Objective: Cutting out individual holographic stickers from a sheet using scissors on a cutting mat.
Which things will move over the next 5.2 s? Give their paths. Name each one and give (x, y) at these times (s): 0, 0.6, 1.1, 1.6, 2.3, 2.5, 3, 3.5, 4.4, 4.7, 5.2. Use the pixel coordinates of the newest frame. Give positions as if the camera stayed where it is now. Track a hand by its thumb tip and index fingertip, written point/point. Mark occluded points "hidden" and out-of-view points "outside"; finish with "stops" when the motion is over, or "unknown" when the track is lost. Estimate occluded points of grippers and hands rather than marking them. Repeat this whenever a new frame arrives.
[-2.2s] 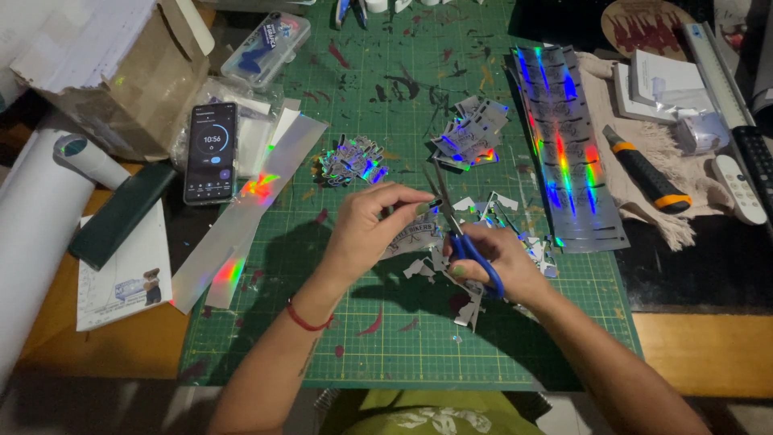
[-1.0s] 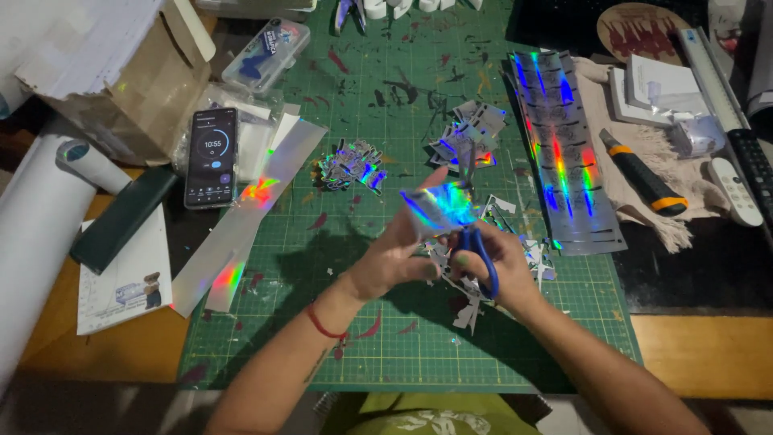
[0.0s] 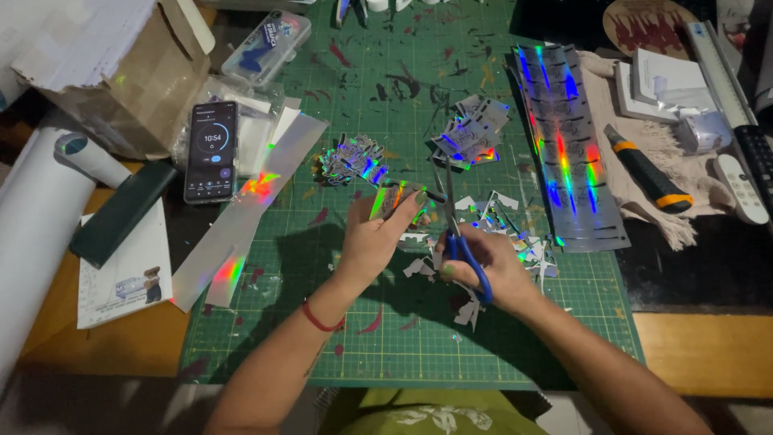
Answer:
holographic sticker piece: (406, 205) (400, 203) (391, 180) (392, 171) (399, 181) (399, 181) (397, 180) (408, 188) (415, 194) stops
left hand: (419, 200)/(423, 206) (420, 200)/(417, 211) (410, 190)/(403, 215) (407, 189)/(407, 213) (421, 196)/(409, 230) (421, 199)/(408, 233) (418, 198)/(406, 235) (426, 206)/(412, 242) (417, 201)/(405, 231) (420, 198)/(408, 232) (421, 205)/(403, 238)
right hand: (437, 269)/(439, 254) (440, 270)/(441, 259) (437, 284)/(441, 271) (435, 280)/(443, 274) (436, 284)/(435, 266) (434, 284)/(437, 266) (434, 282)/(439, 267) (434, 281)/(437, 261) (432, 282)/(435, 262) (435, 281)/(440, 261) (435, 279)/(433, 262)

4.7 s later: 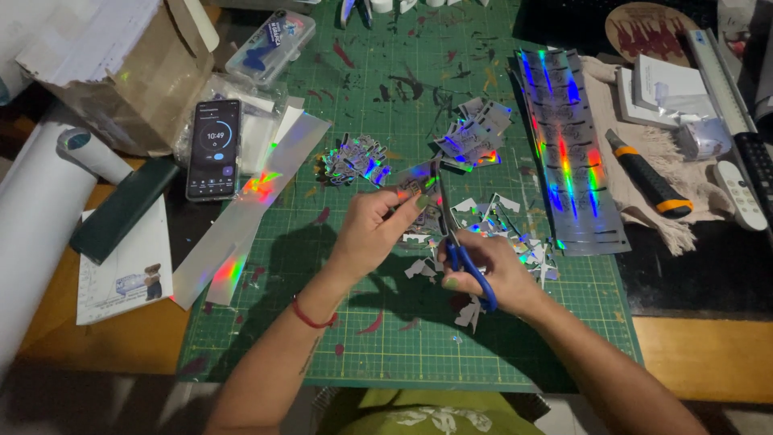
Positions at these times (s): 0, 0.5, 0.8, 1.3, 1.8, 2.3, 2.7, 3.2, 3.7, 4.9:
holographic sticker piece: (419, 197) (421, 199) (419, 197) (420, 195) (431, 203) (432, 204) (429, 203) (425, 208) (425, 211) (434, 218)

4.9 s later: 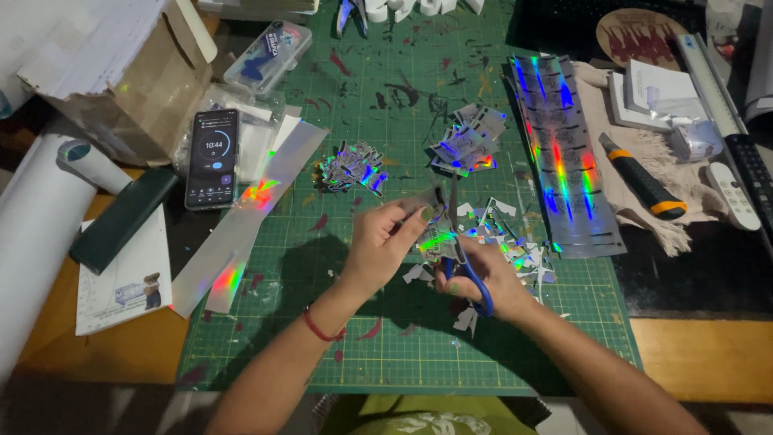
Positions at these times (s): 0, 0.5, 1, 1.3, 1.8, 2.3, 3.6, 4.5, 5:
blue-handled scissors: (457, 248) (457, 249) (457, 246) (455, 243) (457, 246) (457, 245) (459, 242) (456, 237) (469, 221)
holographic sticker piece: (431, 224) (437, 226) (429, 223) (423, 222) (433, 230) (430, 230) (431, 237) (404, 219) (427, 194)
left hand: (433, 212)/(422, 242) (431, 215)/(423, 246) (423, 211)/(416, 242) (419, 210)/(409, 239) (427, 217)/(418, 244) (422, 212)/(415, 238) (428, 222)/(422, 244) (415, 194)/(413, 205) (447, 250)/(443, 211)
right hand: (439, 286)/(434, 268) (438, 282)/(435, 269) (442, 284)/(443, 269) (444, 286)/(446, 272) (440, 282)/(441, 269) (436, 283)/(445, 276) (441, 282)/(452, 276) (443, 274)/(450, 268) (452, 253)/(455, 251)

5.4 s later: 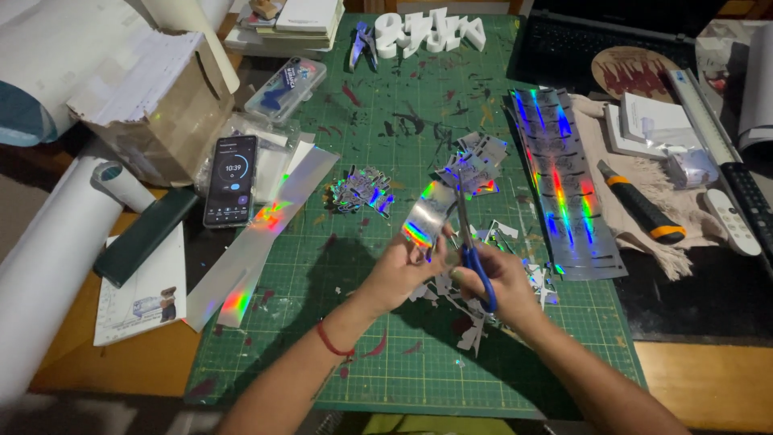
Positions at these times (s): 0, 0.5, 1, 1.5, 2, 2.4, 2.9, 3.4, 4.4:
blue-handled scissors: (467, 244) (449, 259) (452, 262) (455, 262) (454, 262) (457, 260) (452, 262) stops
holographic sticker piece: (429, 215) (402, 208) (409, 213) (416, 217) (413, 214) (411, 212) (421, 205) (429, 207) (435, 209)
left hand: (455, 255)/(452, 232) (411, 217)/(419, 240) (424, 219)/(421, 255) (426, 224)/(429, 257) (425, 220)/(431, 244) (429, 225)/(428, 246) (422, 226)/(425, 242) (427, 224)/(426, 242) (432, 229)/(431, 235)
right hand: (450, 273)/(455, 270) (435, 293)/(439, 287) (437, 297)/(438, 280) (438, 296)/(439, 282) (437, 295)/(439, 283) (438, 296)/(442, 284) (436, 297)/(440, 281) (438, 302)/(440, 285) (437, 303)/(440, 287)

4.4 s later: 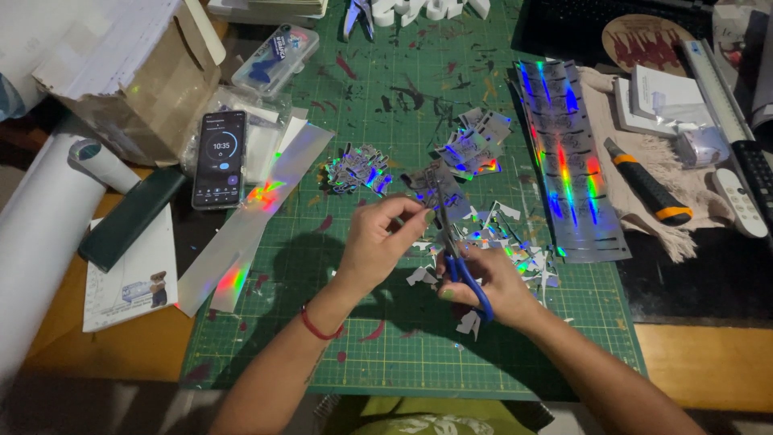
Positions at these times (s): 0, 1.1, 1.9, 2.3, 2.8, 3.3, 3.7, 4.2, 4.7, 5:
holographic sticker piece: (436, 193) (422, 219) (405, 212) (409, 209) (419, 223) (406, 218) (406, 217) (422, 224) stops
left hand: (432, 214)/(431, 220) (441, 233)/(428, 254) (426, 226)/(415, 243) (432, 221)/(420, 232) (448, 220)/(437, 249) (428, 229)/(412, 252) (429, 225)/(408, 250) (445, 231)/(427, 260) (440, 232)/(441, 251) (427, 228)/(431, 243)
right hand: (437, 292)/(440, 275) (444, 296)/(434, 270) (452, 302)/(456, 288) (450, 298)/(456, 285) (447, 295)/(443, 273) (451, 305)/(452, 289) (452, 306)/(456, 289) (446, 297)/(438, 270) (454, 298)/(449, 279) (452, 297)/(451, 279)

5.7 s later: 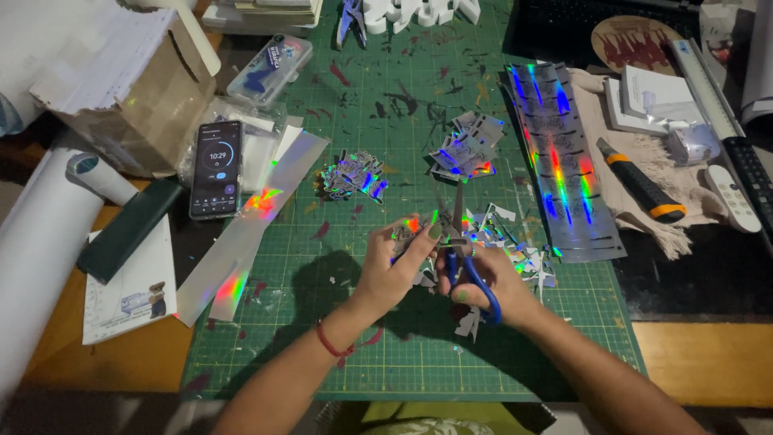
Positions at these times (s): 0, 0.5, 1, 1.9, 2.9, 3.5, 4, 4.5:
holographic sticker piece: (420, 233) (420, 227) (420, 227) (449, 249) (433, 224) (425, 216) (408, 223) (398, 219)
left hand: (439, 224)/(436, 254) (418, 234)/(417, 259) (430, 244)/(429, 256) (444, 231)/(443, 245) (418, 213)/(421, 218) (434, 230)/(440, 244) (422, 222)/(412, 250) (424, 219)/(407, 245)
right hand: (443, 294)/(437, 270) (448, 296)/(450, 282) (452, 293)/(459, 279) (443, 279)/(443, 270) (450, 286)/(452, 272) (442, 279)/(451, 272) (436, 288)/(440, 272) (439, 293)/(444, 278)

